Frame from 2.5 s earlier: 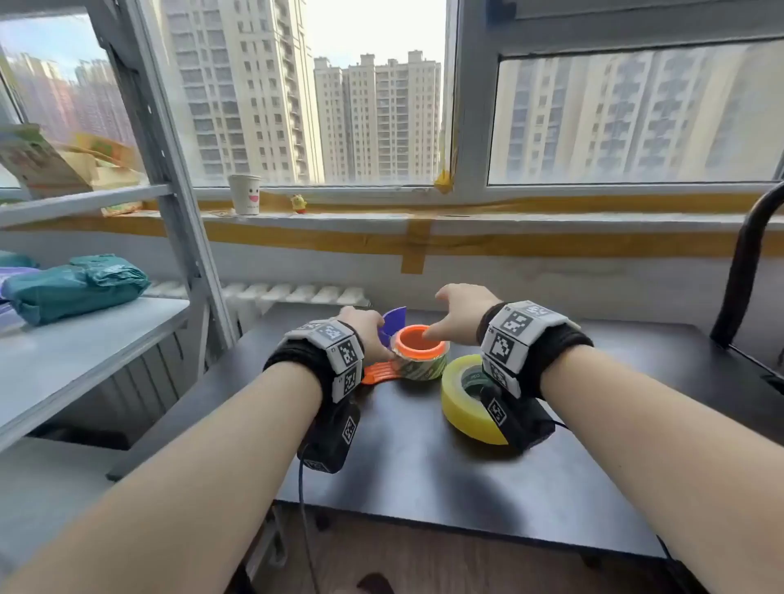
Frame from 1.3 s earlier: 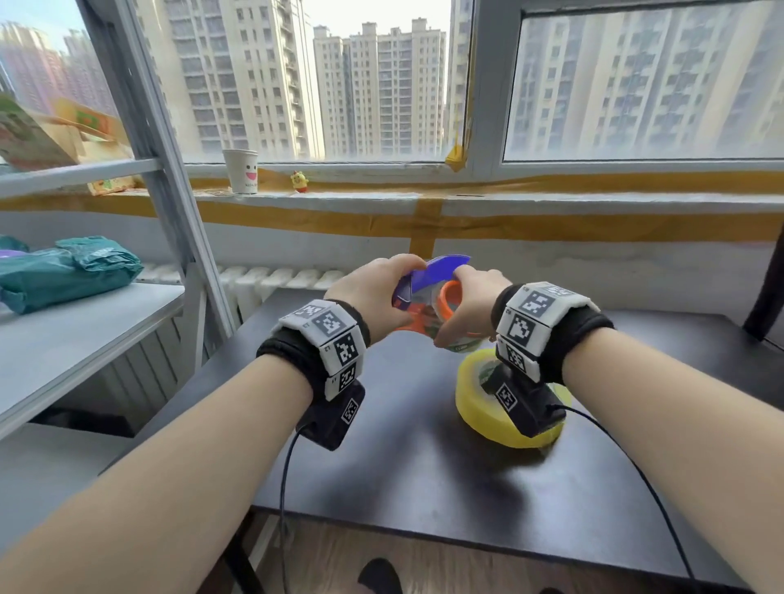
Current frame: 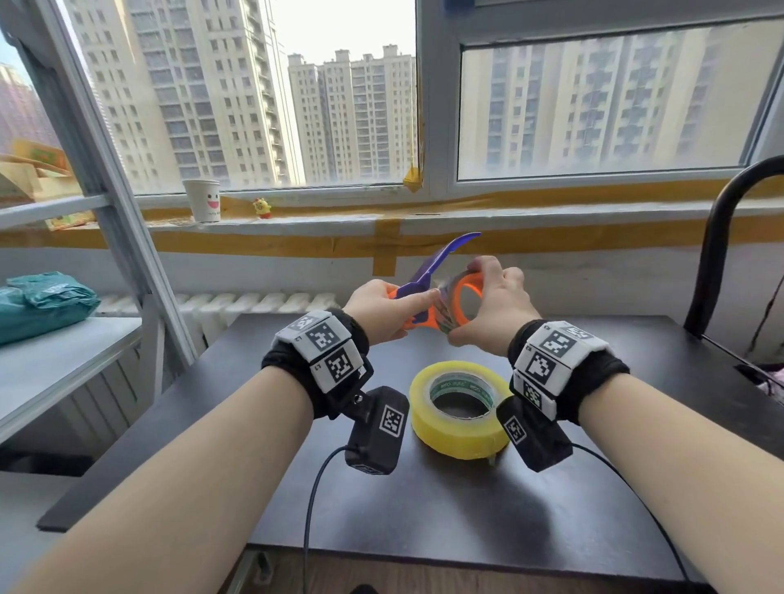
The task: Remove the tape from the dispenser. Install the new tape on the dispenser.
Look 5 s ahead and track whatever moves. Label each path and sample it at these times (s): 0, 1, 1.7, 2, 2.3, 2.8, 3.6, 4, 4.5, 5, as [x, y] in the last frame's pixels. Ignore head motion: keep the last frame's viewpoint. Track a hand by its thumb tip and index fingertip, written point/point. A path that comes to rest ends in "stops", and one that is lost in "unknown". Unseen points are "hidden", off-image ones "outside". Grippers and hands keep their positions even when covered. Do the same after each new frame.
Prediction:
orange and blue tape dispenser: [431, 294] [403, 292] [413, 329] [418, 334] [414, 347] [409, 361] [413, 383] [433, 391] [435, 388] [427, 386]
nearly empty green-and-white tape roll: [463, 301] [478, 290] [499, 351] stops
full yellow tape roll: [461, 408] [461, 408] [461, 408] [461, 408] [461, 408] [462, 414] [454, 339] [445, 324] [455, 320] [454, 345]
left hand: [439, 288]/[424, 311] [413, 301]/[390, 326] [403, 330]/[390, 349] [411, 333]/[397, 349] [404, 345]/[391, 363] [397, 360]/[387, 381] [398, 367]/[387, 383] [411, 376]/[402, 346] [412, 372]/[419, 349] [409, 368]/[415, 347]
right hand: [450, 339]/[467, 271] [474, 329]/[480, 263] [473, 373]/[500, 337] [460, 374]/[471, 357] [493, 397]/[484, 370] [497, 459]/[474, 426] [458, 374]/[463, 349] [444, 354]/[453, 333] [456, 346]/[463, 331] [459, 375]/[463, 352]

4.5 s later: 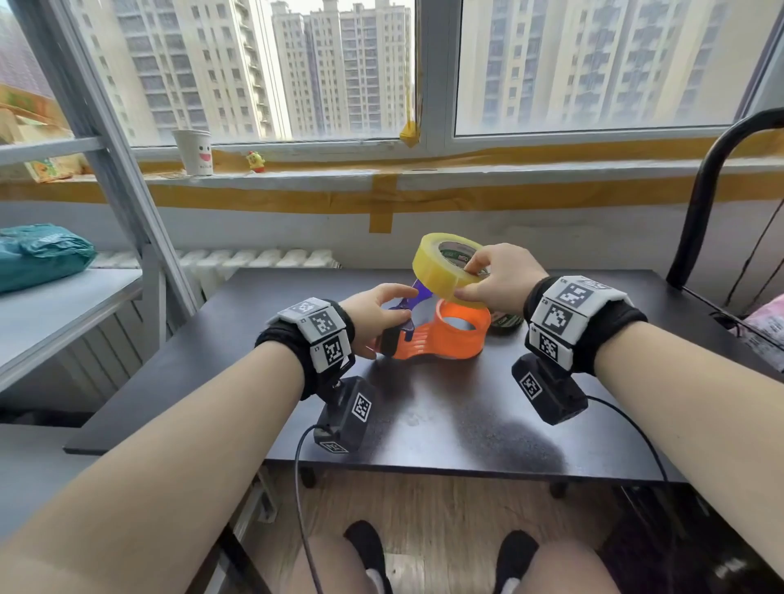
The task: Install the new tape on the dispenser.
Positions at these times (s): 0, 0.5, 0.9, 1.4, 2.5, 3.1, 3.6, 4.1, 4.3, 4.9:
orange and blue tape dispenser: [432, 329] [424, 329] [416, 324] [411, 327] [403, 320] [420, 309] [420, 309] [418, 309] [418, 309] [405, 314]
full yellow tape roll: [452, 267] [450, 291] [447, 309] [443, 313] [433, 330] [434, 332] [436, 332] [438, 329] [438, 328] [431, 335]
left hand: [411, 314]/[417, 294] [408, 311]/[413, 293] [405, 309]/[414, 293] [395, 314]/[407, 298] [379, 304]/[391, 299] [406, 341]/[399, 337] [421, 348]/[402, 345] [397, 332]/[383, 339] [393, 331]/[380, 338] [391, 355]/[379, 355]
right hand: [453, 288]/[460, 276] [455, 315]/[459, 296] [454, 342]/[457, 321] [456, 350]/[459, 323] [434, 364]/[447, 334] [427, 367]/[445, 336] [428, 367]/[447, 338] [436, 360]/[458, 340] [433, 359]/[458, 342] [422, 369]/[435, 342]

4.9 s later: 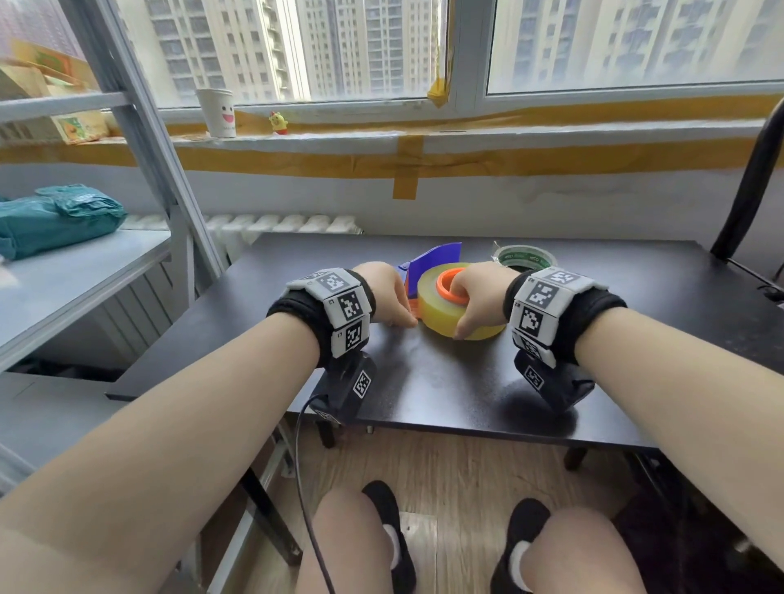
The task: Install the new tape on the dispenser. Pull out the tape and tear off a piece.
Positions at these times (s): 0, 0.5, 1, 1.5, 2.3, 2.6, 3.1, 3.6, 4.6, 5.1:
orange and blue tape dispenser: [431, 278] [429, 262] [454, 291] [449, 288] [451, 287] [450, 288] [450, 289] [447, 286] stops
full yellow tape roll: [457, 301] [449, 281] [481, 279] [474, 278] stops
left hand: [416, 319]/[404, 319] [403, 287]/[406, 292] [418, 253]/[417, 246] [415, 245]/[420, 245] [447, 231]/[446, 224] [453, 233]/[451, 239] [444, 235]/[446, 245] [382, 253]/[388, 264] [429, 243]/[416, 259] [418, 236]/[410, 249]
right hand: [447, 333]/[461, 307] [443, 288]/[445, 266] [464, 232]/[456, 242] [448, 223]/[459, 241] [461, 214]/[465, 240] [456, 214]/[463, 241] [454, 222]/[473, 248] [457, 220]/[471, 245] stops

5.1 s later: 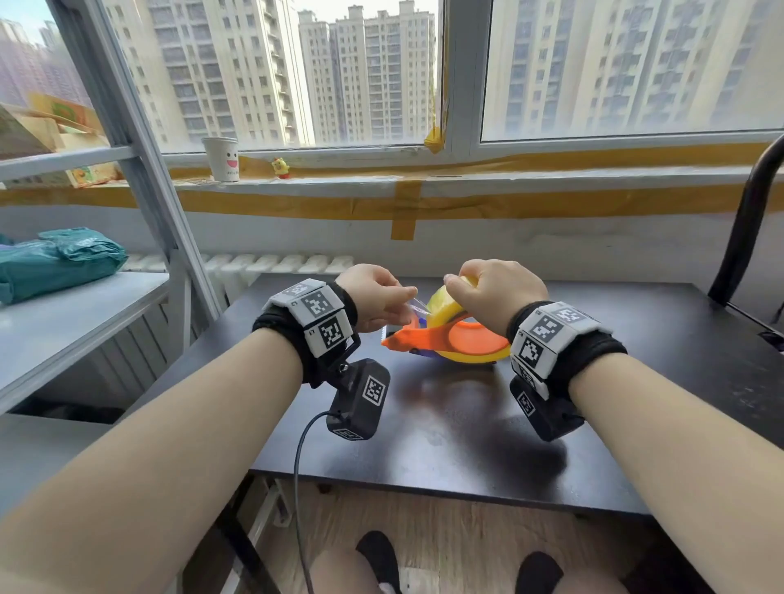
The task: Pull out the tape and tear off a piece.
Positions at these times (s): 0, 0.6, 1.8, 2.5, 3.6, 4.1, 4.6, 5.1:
orange and blue tape dispenser: [441, 338] [443, 340] [441, 332] [425, 320] [441, 322] [436, 317] [448, 338] [447, 343]
full yellow tape roll: [468, 327] [469, 332] [469, 329] [453, 320] [470, 320] [467, 321] [495, 364] [480, 368]
left hand: [415, 285]/[407, 298] [419, 293]/[409, 305] [408, 285]/[398, 299] [377, 288]/[369, 305] [369, 288]/[360, 301] [370, 288]/[361, 298] [377, 324]/[362, 328] [365, 324]/[356, 328]
right hand: [449, 271]/[464, 292] [439, 274]/[466, 301] [432, 291]/[470, 303] [439, 293]/[455, 309] [446, 285]/[478, 308] [441, 288]/[461, 300] [450, 370]/[490, 354] [490, 347]/[494, 307]

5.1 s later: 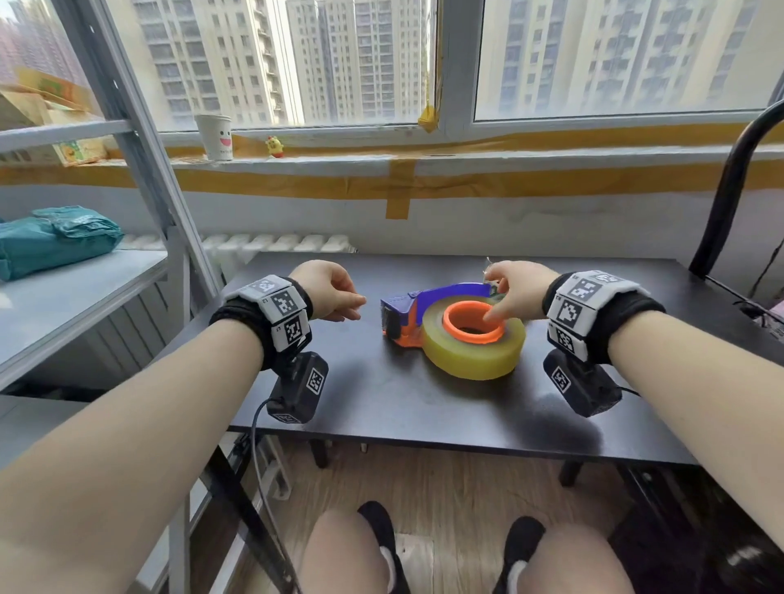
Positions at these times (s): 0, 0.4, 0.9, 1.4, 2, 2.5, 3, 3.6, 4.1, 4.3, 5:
orange and blue tape dispenser: [441, 314] [435, 314] [438, 284] [445, 288] [453, 285] [449, 294] [449, 295] [434, 301] [432, 306] [431, 304] [421, 320]
full yellow tape roll: [473, 337] [469, 337] [474, 298] [478, 306] [486, 314] [485, 319] [489, 315] [473, 321] hidden hidden hidden
left hand: [363, 296]/[355, 298] [358, 302]/[358, 307] [353, 288]/[358, 280] [362, 292]/[353, 268] [358, 286]/[364, 274] [359, 286]/[363, 276] [350, 292]/[354, 287] [357, 289]/[369, 282] [391, 255]/[405, 252] [388, 263]/[399, 260] [393, 267]/[400, 261]
right hand: [482, 316]/[486, 280] [484, 310]/[476, 288] [489, 269]/[488, 243] [497, 278]/[500, 249] [458, 283]/[489, 264] [452, 274]/[479, 285] [449, 276]/[465, 276] [429, 283]/[449, 284] [428, 288]/[450, 283] [424, 287]/[451, 287] [426, 342]/[447, 314]

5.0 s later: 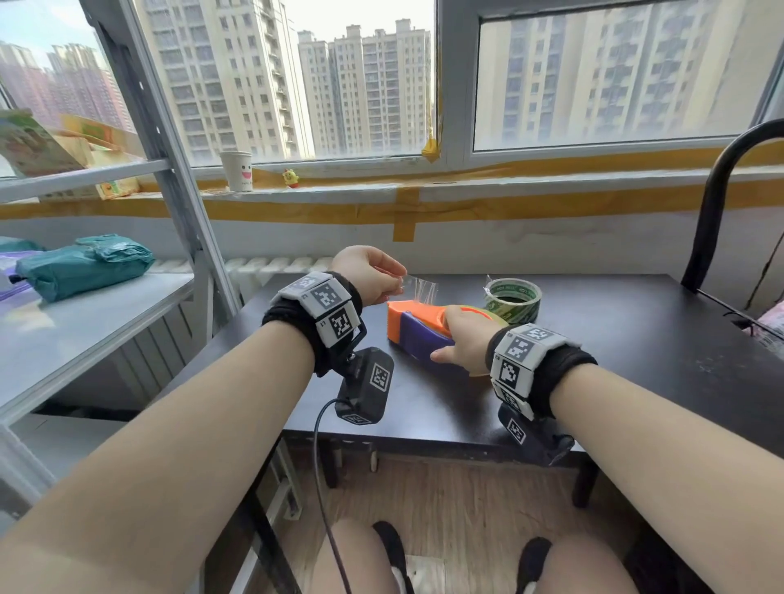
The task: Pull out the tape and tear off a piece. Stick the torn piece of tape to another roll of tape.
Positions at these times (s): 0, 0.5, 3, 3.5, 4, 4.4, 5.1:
orange and blue tape dispenser: [426, 331] [460, 343] [460, 343] [460, 343] [460, 343] [432, 330] [428, 283]
full yellow tape roll: hidden [479, 353] [479, 353] [479, 353] [479, 353] [480, 361] [449, 305]
piece of clear tape: [420, 290] [445, 276] [534, 298] [537, 300] [537, 300] [537, 300] hidden
left hand: [399, 282]/[405, 276] [423, 270]/[430, 263] unknown
right hand: [431, 350]/[449, 326] [463, 267]/[465, 286] [536, 305]/[552, 302] [535, 287]/[561, 288] [467, 299]/[485, 304] [448, 364]/[458, 345] [434, 263]/[437, 274]

